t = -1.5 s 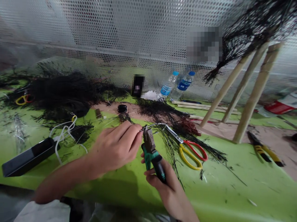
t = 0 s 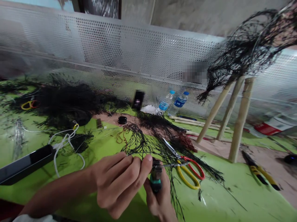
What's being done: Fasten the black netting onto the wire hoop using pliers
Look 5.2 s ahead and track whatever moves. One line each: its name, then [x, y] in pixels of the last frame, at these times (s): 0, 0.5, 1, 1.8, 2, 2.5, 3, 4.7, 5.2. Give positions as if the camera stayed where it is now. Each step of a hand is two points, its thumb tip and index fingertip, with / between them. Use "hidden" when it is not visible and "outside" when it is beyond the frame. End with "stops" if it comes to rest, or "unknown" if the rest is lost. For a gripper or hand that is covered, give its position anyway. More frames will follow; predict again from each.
green-handled pliers: [156, 175] [155, 175] [153, 163] [150, 165] [152, 166] [150, 161] [149, 162] [173, 161] [161, 167]
wire hoop with black netting: [148, 153] [148, 156] [143, 148] [142, 143] [142, 147] [141, 143] [141, 142] [134, 171] [131, 178]
left hand: [143, 170]/[143, 168] [143, 164]/[146, 166] [144, 141]/[146, 137] [140, 133]/[143, 132] [141, 134]/[143, 134] [140, 135]/[142, 135] [142, 138]/[142, 141] [144, 151]/[140, 150] [141, 158]/[149, 151]
right hand: [147, 178]/[152, 159] [147, 178]/[150, 163] [145, 171]/[144, 168] [147, 179]/[146, 168] [147, 178]/[145, 170] [145, 171]/[142, 163] [144, 170]/[142, 161] [180, 172]/[171, 149] [158, 176]/[157, 176]

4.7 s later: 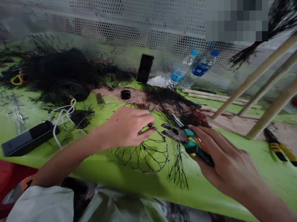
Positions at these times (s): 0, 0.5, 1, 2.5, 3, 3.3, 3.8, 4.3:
green-handled pliers: [188, 139] [171, 144] [194, 142] hidden hidden hidden [166, 177] [165, 176]
wire hoop with black netting: [139, 149] [136, 154] [133, 149] hidden hidden [119, 134] [121, 135] [121, 141]
left hand: [151, 129]/[147, 127] [147, 135]/[157, 128] [162, 154]/[158, 152] unknown
right hand: [194, 150]/[188, 126] [166, 153]/[165, 152] [185, 149]/[181, 139] unknown

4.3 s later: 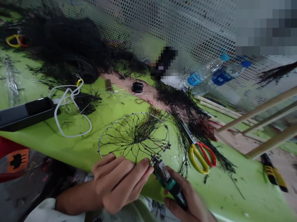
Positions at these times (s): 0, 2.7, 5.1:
green-handled pliers: [168, 181] [170, 164] hidden
wire hoop with black netting: [135, 139] [128, 119] [129, 117]
left hand: [145, 160]/[146, 161] [138, 144]/[139, 150] [130, 136]/[137, 133]
right hand: [168, 197]/[162, 167] [167, 171]/[163, 158] unknown

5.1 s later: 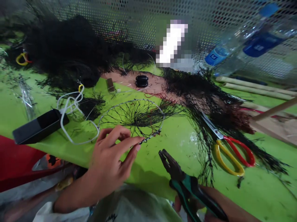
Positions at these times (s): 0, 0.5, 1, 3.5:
wire hoop with black netting: [132, 120] [131, 132] [127, 139] [129, 144]
left hand: [136, 142]/[144, 139] [144, 156]/[145, 155] [140, 160]/[141, 153] [138, 163]/[135, 160]

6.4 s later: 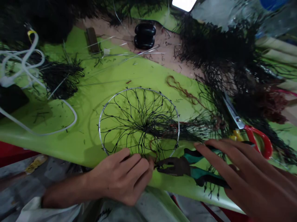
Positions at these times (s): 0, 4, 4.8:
wire hoop with black netting: [141, 128] [125, 126] [123, 118]
left hand: [147, 169]/[151, 161] [151, 160]/[155, 156] [151, 152]/[153, 144]

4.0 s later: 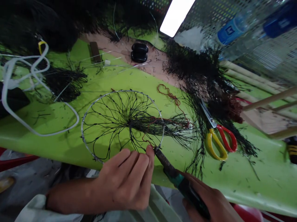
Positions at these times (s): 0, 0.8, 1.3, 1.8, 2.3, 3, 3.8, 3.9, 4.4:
green-handled pliers: hidden hidden [181, 177] [187, 168] [182, 157] [182, 157] [182, 156] [180, 154] [183, 152]
wire hoop with black netting: [125, 126] [123, 119] [129, 122] [142, 127] [154, 133] [166, 138] [158, 128] [157, 126] [157, 126]
left hand: [148, 153]/[151, 149] [147, 147]/[149, 141] [149, 159]/[151, 152] [171, 184]/[174, 166] [183, 180]/[182, 176] [194, 175]/[187, 181] [179, 153]/[175, 163] [178, 152]/[176, 160] [174, 152]/[183, 155]

